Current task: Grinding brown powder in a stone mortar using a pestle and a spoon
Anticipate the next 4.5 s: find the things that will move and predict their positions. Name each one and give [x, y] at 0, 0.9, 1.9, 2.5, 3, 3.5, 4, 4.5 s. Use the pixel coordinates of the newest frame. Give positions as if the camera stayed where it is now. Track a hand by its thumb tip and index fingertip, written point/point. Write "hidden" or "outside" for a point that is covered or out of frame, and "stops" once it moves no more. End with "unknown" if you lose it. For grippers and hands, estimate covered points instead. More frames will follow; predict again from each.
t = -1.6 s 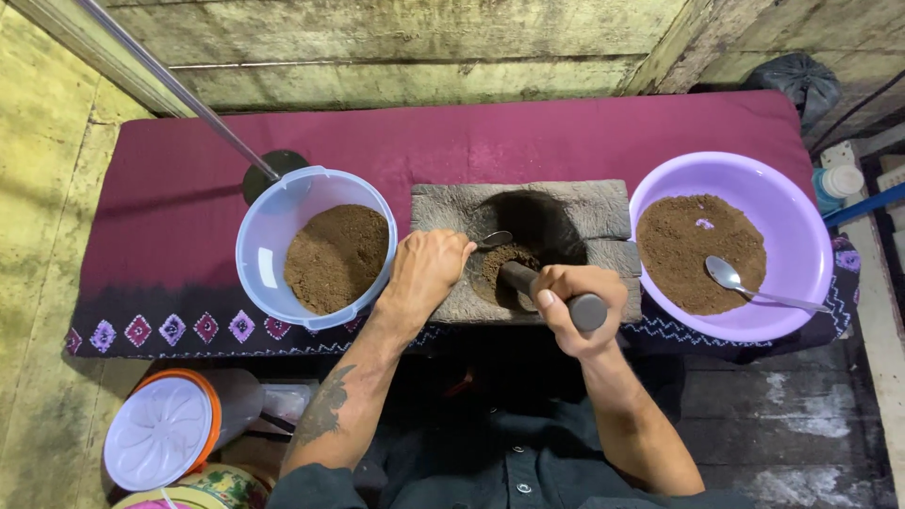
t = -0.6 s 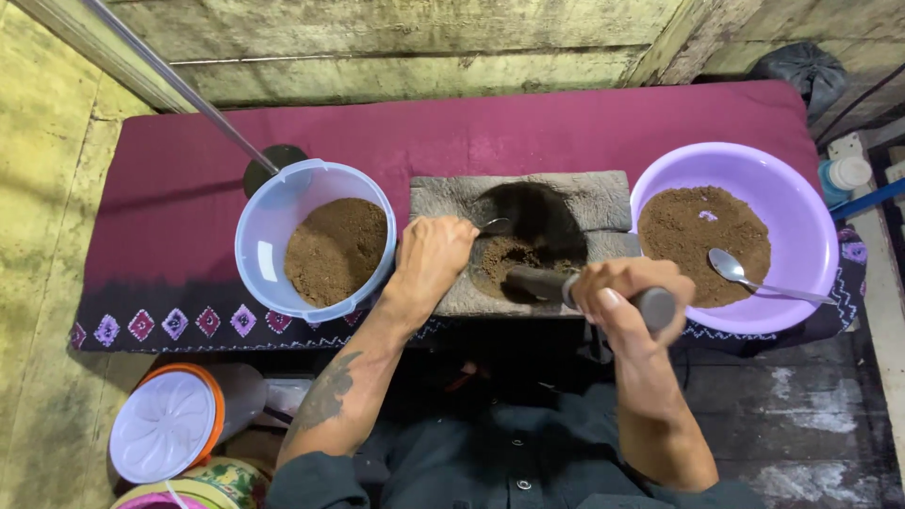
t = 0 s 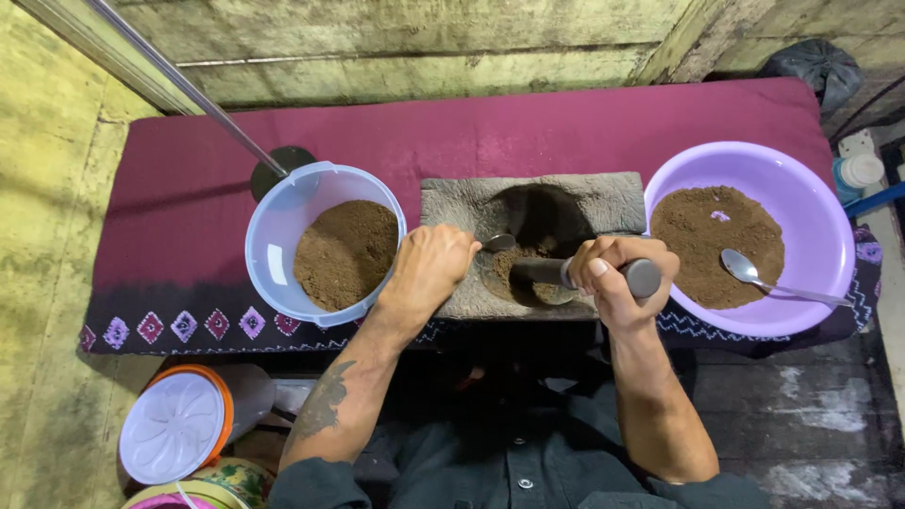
dark grey pestle: [580, 274] [558, 287] [556, 301] [567, 294] [562, 294] [551, 303] [610, 290] [606, 290]
metal spoon: [481, 247] [483, 239] [490, 236] [488, 241] [485, 242] [497, 254] [503, 260] [515, 238]
left hand: [475, 240]/[460, 256] [479, 235]/[462, 251] [483, 233]/[471, 251] [484, 242]/[467, 255] [478, 235]/[464, 253] [486, 240]/[474, 262] [487, 257]/[469, 269] [514, 239]/[493, 246]
right hand: [590, 260]/[600, 290] [546, 285]/[570, 316] [544, 310]/[563, 337] [554, 301]/[574, 327] [552, 302]/[566, 328] [535, 317]/[557, 342] [621, 294]/[639, 321] [618, 301]/[636, 330]

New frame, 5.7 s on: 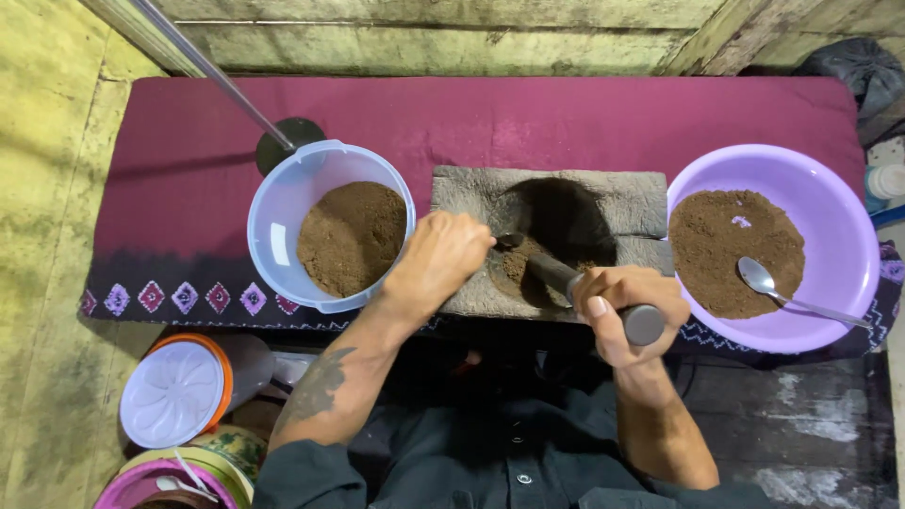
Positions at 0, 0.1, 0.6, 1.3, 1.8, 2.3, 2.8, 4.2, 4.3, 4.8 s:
dark grey pestle: [587, 293] [598, 296] [574, 294] [577, 295] [593, 289] [605, 312] [572, 330] [572, 250] [604, 260] [608, 268]
metal spoon: [495, 242] [508, 247] [490, 233] [490, 225] [499, 241] [491, 232] [489, 226] stops
right hand: [584, 294]/[601, 327] [596, 297]/[612, 331] [565, 302]/[582, 332] [575, 300]/[593, 329] [585, 299]/[604, 327] [610, 319]/[621, 350] [563, 346]/[586, 383] [577, 226]/[584, 259] [622, 249]/[660, 272] [635, 256]/[649, 285]

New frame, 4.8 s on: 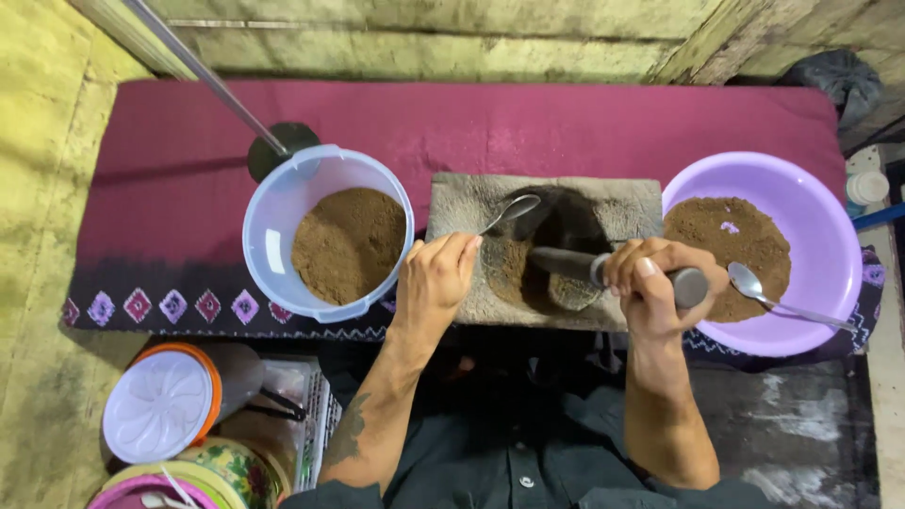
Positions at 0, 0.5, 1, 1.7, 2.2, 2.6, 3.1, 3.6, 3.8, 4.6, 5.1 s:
dark grey pestle: [611, 271] [602, 290] [583, 298] [592, 300] [598, 288] [618, 287] [688, 333] [611, 298] [603, 320] [557, 306] [703, 325]
metal spoon: [485, 230] [487, 230] [489, 228] [488, 232] [489, 232] [492, 238] [513, 266] [483, 246] [481, 243] [486, 239] [511, 272]
left hand: [477, 242]/[469, 257] [480, 242]/[476, 249] [480, 242]/[478, 248] [480, 241]/[472, 253] [481, 243]/[476, 254] [490, 241]/[474, 257] [502, 258]/[488, 268] [473, 256]/[461, 267] [471, 252]/[463, 264] [477, 247]/[467, 259] [493, 255]/[480, 279]
right hand: [637, 260]/[651, 288] [600, 291]/[610, 323] [566, 306]/[581, 337] [583, 298]/[608, 335] [614, 281]/[619, 313] [645, 294]/[642, 318] [722, 372]/[722, 392] [623, 304]/[632, 330] [618, 331]/[644, 356] [552, 312]/[567, 340] [727, 346]/[745, 371]

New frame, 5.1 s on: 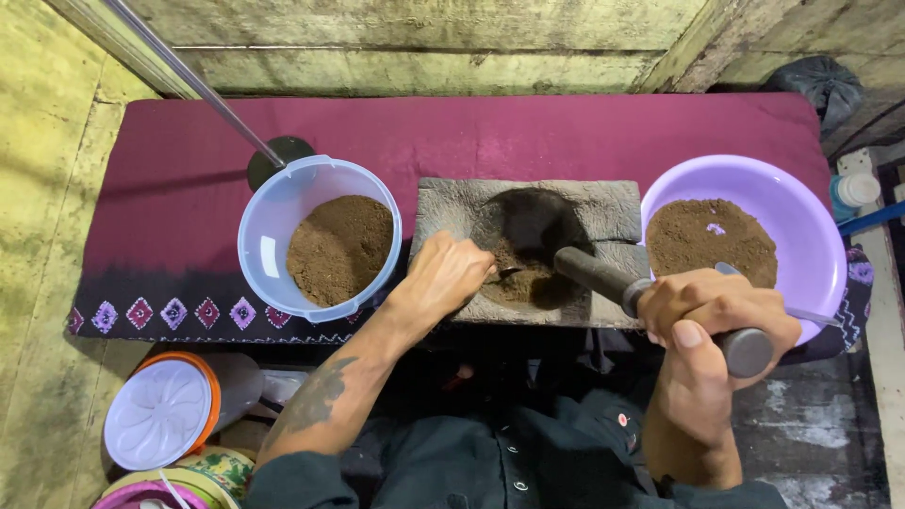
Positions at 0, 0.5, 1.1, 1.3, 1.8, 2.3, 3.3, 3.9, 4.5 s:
dark grey pestle: [658, 307] [571, 293] [526, 319] [512, 314] [632, 335] [624, 320] [556, 291] [575, 279] [596, 316]
metal spoon: [498, 273] [471, 245] [467, 241] [468, 240] [494, 238] [475, 258] [470, 234] [472, 237] [490, 237]
left hand: [480, 257]/[468, 281] [461, 259]/[457, 266] [459, 253]/[456, 260] [461, 253]/[458, 260] [474, 235]/[478, 243] [472, 250]/[453, 259] [461, 247]/[452, 260] [463, 249]/[453, 262] [472, 237]/[474, 241]
right hand: [677, 324]/[699, 349] [572, 296]/[586, 324] [510, 332]/[538, 360] [487, 330]/[518, 357] [660, 377]/[666, 384] [642, 345]/[670, 358] [583, 278]/[592, 309] [591, 260]/[598, 292] [614, 326]/[622, 351]

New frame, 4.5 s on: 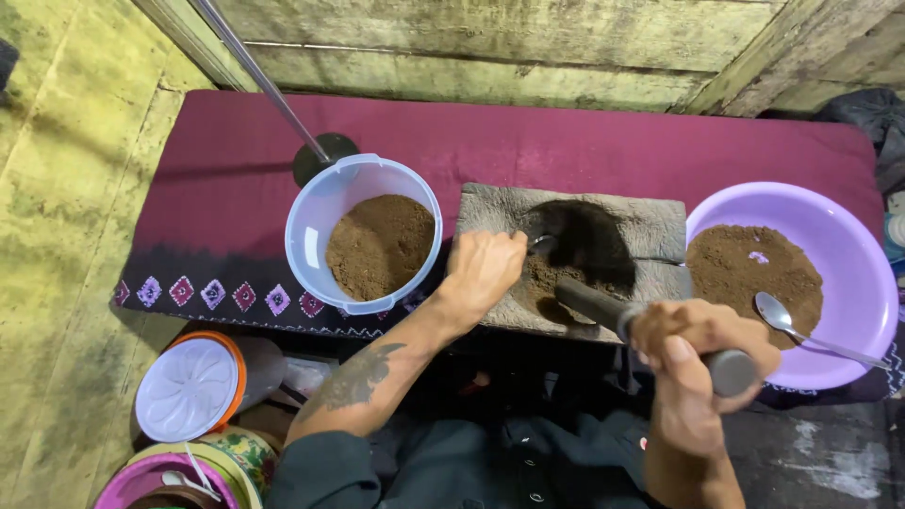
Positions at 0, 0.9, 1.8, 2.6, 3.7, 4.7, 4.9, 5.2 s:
dark grey pestle: [646, 331] [620, 309] [541, 314] [546, 318] [477, 284] [543, 285] [519, 298] [532, 286]
metal spoon: [527, 246] [516, 250] [512, 247] [607, 247] [584, 279] [658, 286] [655, 288] [639, 282]
left hand: [510, 244]/[512, 249] [503, 263]/[489, 275] [499, 263]/[502, 268] [516, 382]/[538, 263] [471, 283]/[454, 316] [562, 274]/[546, 298] [534, 292]/[511, 323] [552, 276]/[533, 303]
right hand: [667, 343]/[671, 368] [628, 311]/[638, 339] [491, 325]/[518, 340] [609, 247]/[606, 240] [596, 282]/[585, 285] [682, 301]/[667, 285] [681, 304]/[668, 290] [668, 296]/[670, 298]

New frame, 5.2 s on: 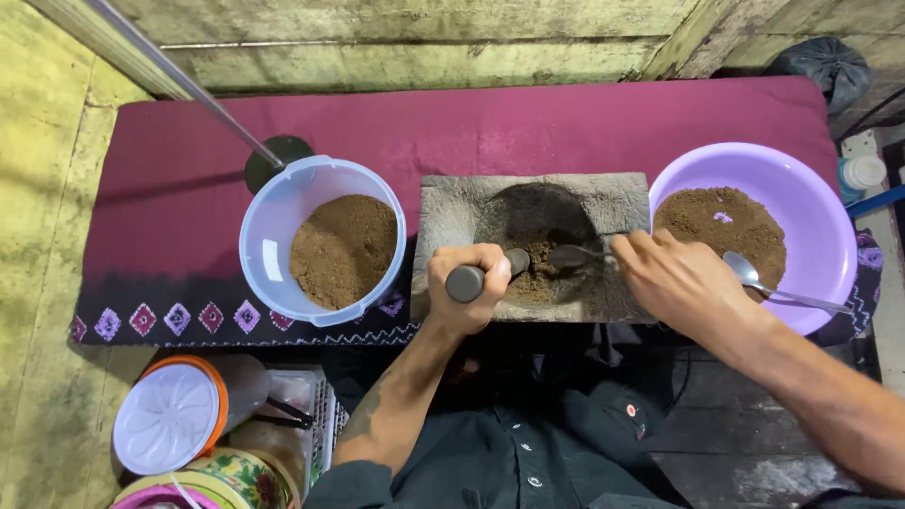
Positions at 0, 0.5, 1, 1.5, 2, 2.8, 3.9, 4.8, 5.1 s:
dark grey pestle: [489, 273] [448, 304] [478, 280] [499, 274] [474, 272] [477, 290] [527, 272] [443, 298] [465, 277]
metal spoon: [601, 254] [563, 250] [610, 241] [610, 251] [609, 244] [589, 254] [618, 269] [557, 258] [595, 276]
left hand: [507, 261]/[492, 290] [468, 306]/[451, 346] [503, 269]/[482, 302] [522, 257]/[499, 291] [487, 265]/[464, 298] [497, 284]/[479, 308] [553, 264]/[534, 293] [455, 301]/[435, 335] [485, 280]/[466, 306]
right hand: [630, 265]/[632, 267] [569, 263]/[582, 257] [637, 254]/[641, 250] [633, 261]/[642, 257] [626, 257]/[635, 253] [613, 267]/[607, 256] [644, 273]/[656, 271] [557, 269]/[574, 267] [608, 269]/[624, 266]

